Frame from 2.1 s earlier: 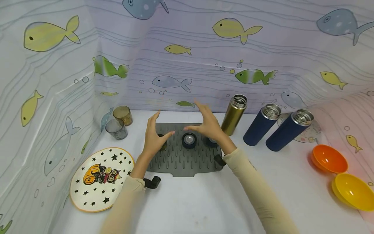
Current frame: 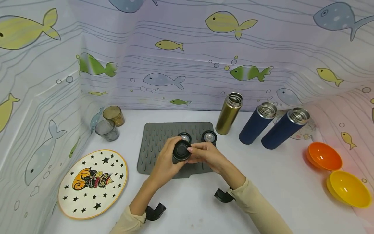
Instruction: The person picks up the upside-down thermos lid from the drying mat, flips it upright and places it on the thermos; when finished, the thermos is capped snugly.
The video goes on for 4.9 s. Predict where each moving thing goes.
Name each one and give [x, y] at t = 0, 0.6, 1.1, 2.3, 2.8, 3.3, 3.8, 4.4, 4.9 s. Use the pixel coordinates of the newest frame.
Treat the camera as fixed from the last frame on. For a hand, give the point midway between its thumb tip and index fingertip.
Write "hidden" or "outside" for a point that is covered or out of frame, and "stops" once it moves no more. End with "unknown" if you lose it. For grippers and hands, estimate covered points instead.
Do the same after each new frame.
gold thermos lid: [182, 151] [189, 144] [190, 147] [221, 108] [234, 118] [248, 129] stops
gold thermos: [228, 115] [228, 115] [228, 115] [231, 117] [238, 145] [238, 150] stops
left hand: [181, 150] [181, 143] [191, 148] [222, 108] [236, 117] [250, 129] stops
right hand: [182, 150] [189, 148] [191, 152] [230, 106] [235, 133] [238, 139] stops

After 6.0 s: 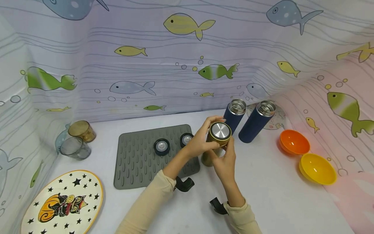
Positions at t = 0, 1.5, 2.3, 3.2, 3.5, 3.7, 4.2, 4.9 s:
gold thermos lid: [220, 133] [219, 134] [220, 133] [219, 133] [219, 132] [215, 119] [206, 98] [206, 97]
blue lid with black top: [161, 147] [161, 147] [161, 147] [161, 147] [161, 147] [161, 147] [160, 147] [167, 153]
gold thermos: [212, 153] [213, 153] [213, 152] [211, 153] [212, 153] [211, 139] [199, 118] [197, 117]
left hand: [220, 130] [220, 130] [219, 130] [222, 132] [217, 132] [188, 129] [157, 145] [168, 153]
right hand: [212, 140] [212, 140] [211, 141] [212, 141] [212, 138] [208, 124] [201, 104] [178, 145]

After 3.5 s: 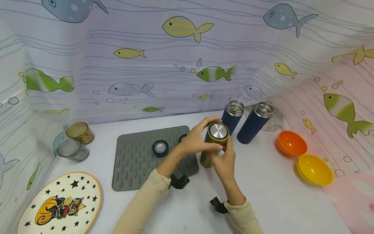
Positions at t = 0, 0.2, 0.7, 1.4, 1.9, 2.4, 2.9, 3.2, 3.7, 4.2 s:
gold thermos lid: [217, 133] [213, 120] [205, 100] stops
blue lid with black top: [160, 148] [160, 148] [158, 149] [165, 154] [172, 160] [179, 155] [181, 159] [187, 146] [204, 122] [207, 123]
gold thermos: [210, 153] [209, 138] [199, 119] stops
dark blue thermos: [231, 118] [231, 118] [231, 118] [231, 118] [231, 118] [231, 118] [231, 118] [231, 118] [229, 123] [218, 145]
left hand: [216, 133] [187, 130] [156, 146] [167, 154] [174, 159] [172, 153] [186, 158] [191, 146] [207, 121] [211, 121]
right hand: [211, 139] [207, 125] [200, 105] [177, 147] [175, 159] [182, 158] [185, 162] [209, 137] [229, 111] [217, 129]

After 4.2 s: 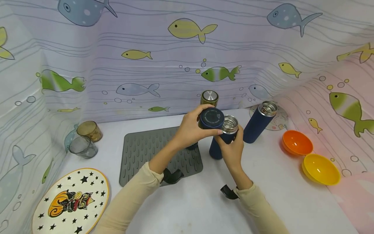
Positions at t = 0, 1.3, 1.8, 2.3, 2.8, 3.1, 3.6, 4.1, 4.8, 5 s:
blue lid with black top: [212, 120] [224, 135] [224, 135] [225, 135] [224, 135] [224, 135] [224, 135] [223, 136] [221, 138] [223, 135]
dark blue thermos: [222, 141] [217, 154] stops
left hand: [215, 119] [225, 134] [225, 132] [224, 131] [224, 132] [225, 133] [222, 132] [222, 131] [222, 138] [226, 138]
right hand: [221, 127] [215, 142] stops

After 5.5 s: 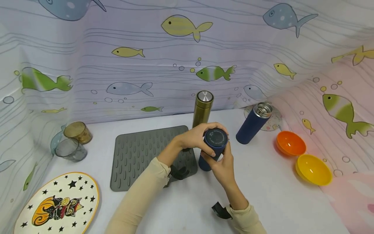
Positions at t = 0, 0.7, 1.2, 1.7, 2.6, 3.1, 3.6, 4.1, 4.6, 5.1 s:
blue lid with black top: [216, 140] [233, 100] stops
blue lid with steel top: [184, 141] [184, 143] [184, 142] [186, 159] [190, 162] [197, 155] [218, 114] [218, 109] [218, 119] [224, 134]
dark blue thermos: [208, 158] [224, 119] [229, 119] stops
dark blue thermos: [252, 124] [252, 124] [252, 124] [252, 124] [252, 124] [252, 124] [253, 125] [247, 128] [220, 147] [215, 154]
left hand: [219, 145] [180, 140] [185, 142] [188, 161] [190, 162] [200, 156] [219, 115] [219, 109] [219, 119] [225, 134]
right hand: [206, 144] [225, 105] [223, 121] [189, 159] [192, 167] [204, 159] [259, 117] [247, 119] [217, 137] [212, 143]

